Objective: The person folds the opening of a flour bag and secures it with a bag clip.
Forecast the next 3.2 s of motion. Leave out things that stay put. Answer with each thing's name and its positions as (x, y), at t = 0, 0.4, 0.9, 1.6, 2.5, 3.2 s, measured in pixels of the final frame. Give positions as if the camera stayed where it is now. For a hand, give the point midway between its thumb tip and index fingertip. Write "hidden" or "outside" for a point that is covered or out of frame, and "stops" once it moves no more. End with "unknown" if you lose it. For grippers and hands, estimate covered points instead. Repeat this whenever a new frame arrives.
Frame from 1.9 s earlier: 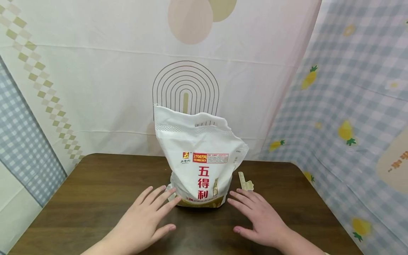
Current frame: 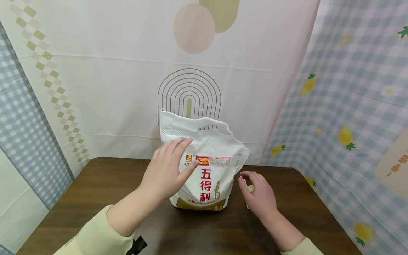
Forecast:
left hand: (197, 151) (202, 139) (210, 129) stops
right hand: (241, 177) (243, 169) (243, 164) (242, 162) (237, 157) (237, 161)

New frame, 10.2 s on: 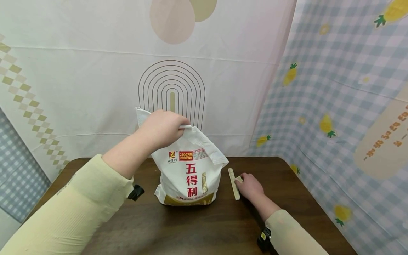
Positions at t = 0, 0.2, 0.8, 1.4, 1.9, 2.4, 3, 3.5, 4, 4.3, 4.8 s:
cream bag clip: (235, 183) (234, 183) (235, 183) (235, 179) (235, 174) (235, 165) (235, 157) (235, 150) (233, 146) (235, 143) (239, 137)
right hand: (240, 179) (240, 178) (239, 180) (239, 175) (239, 169) (240, 162) (242, 153) (242, 148) (241, 145) (243, 142) (247, 139)

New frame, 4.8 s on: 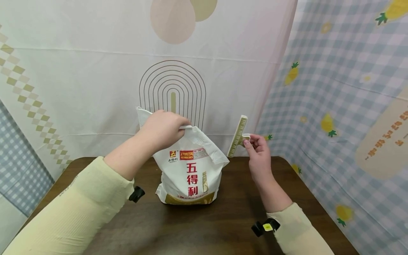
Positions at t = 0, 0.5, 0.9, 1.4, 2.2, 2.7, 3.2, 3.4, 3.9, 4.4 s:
cream bag clip: (238, 137) (234, 138) (229, 140) (225, 141) (220, 142) (217, 144) (215, 144) stops
right hand: (248, 138) (243, 140) (237, 142) (233, 143) (229, 144) (226, 145) (224, 145) stops

